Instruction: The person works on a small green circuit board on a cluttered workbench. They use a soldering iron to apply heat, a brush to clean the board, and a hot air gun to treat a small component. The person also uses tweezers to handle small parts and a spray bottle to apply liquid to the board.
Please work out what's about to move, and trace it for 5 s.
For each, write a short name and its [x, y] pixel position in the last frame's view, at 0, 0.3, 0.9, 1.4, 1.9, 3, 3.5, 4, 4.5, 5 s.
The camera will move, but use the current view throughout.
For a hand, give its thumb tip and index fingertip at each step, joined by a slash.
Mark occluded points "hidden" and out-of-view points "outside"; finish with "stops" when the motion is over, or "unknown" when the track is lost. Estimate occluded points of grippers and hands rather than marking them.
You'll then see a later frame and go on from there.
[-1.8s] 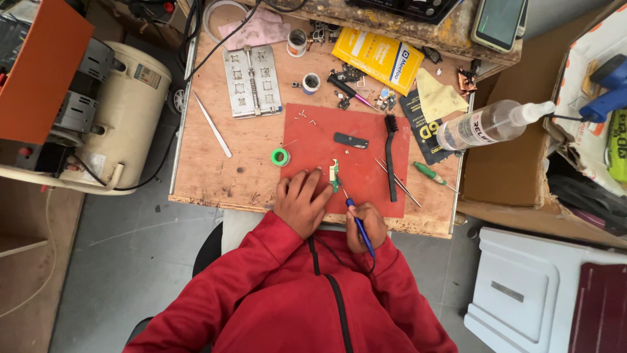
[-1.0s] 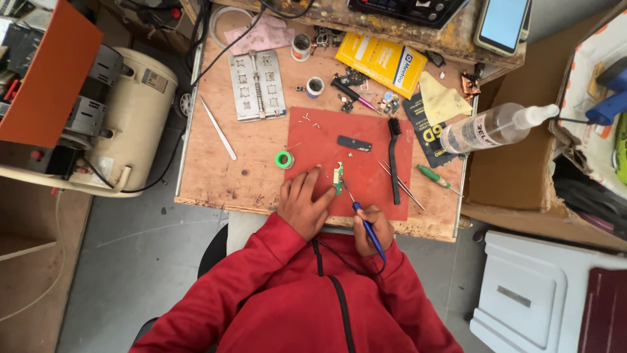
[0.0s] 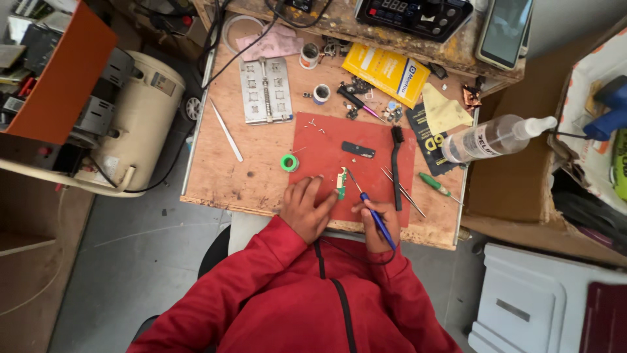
blue-handled soldering iron: [372, 211] [362, 215] [396, 206] [389, 209] [385, 216] [366, 215] [364, 214] [368, 210] [361, 211] [355, 214]
small green circuit board: [341, 183] [340, 182] [319, 197] [319, 197] [319, 197] [328, 189] [334, 181] stops
left hand: [325, 211]/[334, 191] [324, 212]/[334, 192] [312, 217]/[300, 222] [344, 295]/[331, 286] [291, 245]/[275, 244] [313, 203]/[311, 197] [312, 189]/[318, 178] [315, 188]/[317, 179] stops
right hand: [364, 210]/[366, 204] [358, 214]/[358, 210] [387, 204]/[390, 201] [381, 208]/[385, 203] [379, 212]/[382, 206] [365, 219]/[372, 204] [364, 219]/[364, 205] [366, 215]/[371, 203] [358, 216]/[363, 210] [354, 219]/[357, 212]

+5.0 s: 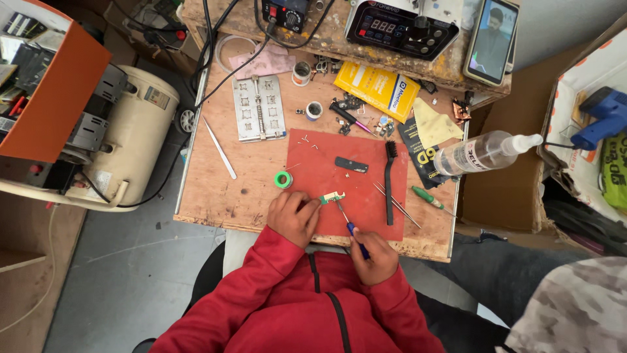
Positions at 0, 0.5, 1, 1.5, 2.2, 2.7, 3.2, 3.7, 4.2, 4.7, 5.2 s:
blue-handled soldering iron: [354, 233] [351, 237] [351, 238] [352, 236] [385, 205] [290, 129] [105, 168] [266, 32] [305, 21] [310, 15] [316, 9]
left hand: [317, 208]/[318, 200] [317, 208]/[318, 201] [318, 208]/[318, 201] [318, 208]/[318, 201] [344, 253]/[342, 239] [252, 165]/[248, 146] [66, 227]/[44, 216] [240, 79]/[235, 62] [290, 52]/[286, 36] [305, 45]/[297, 29] [320, 159]/[318, 139]
right hand: [353, 238]/[356, 232] [350, 241]/[353, 235] [350, 243]/[353, 237] [351, 243]/[353, 236] [387, 212]/[388, 191] [381, 217]/[376, 207] [345, 230]/[347, 220] [338, 233]/[339, 223] [339, 232]/[339, 221] [359, 217]/[360, 211] [462, 137]/[554, 136]

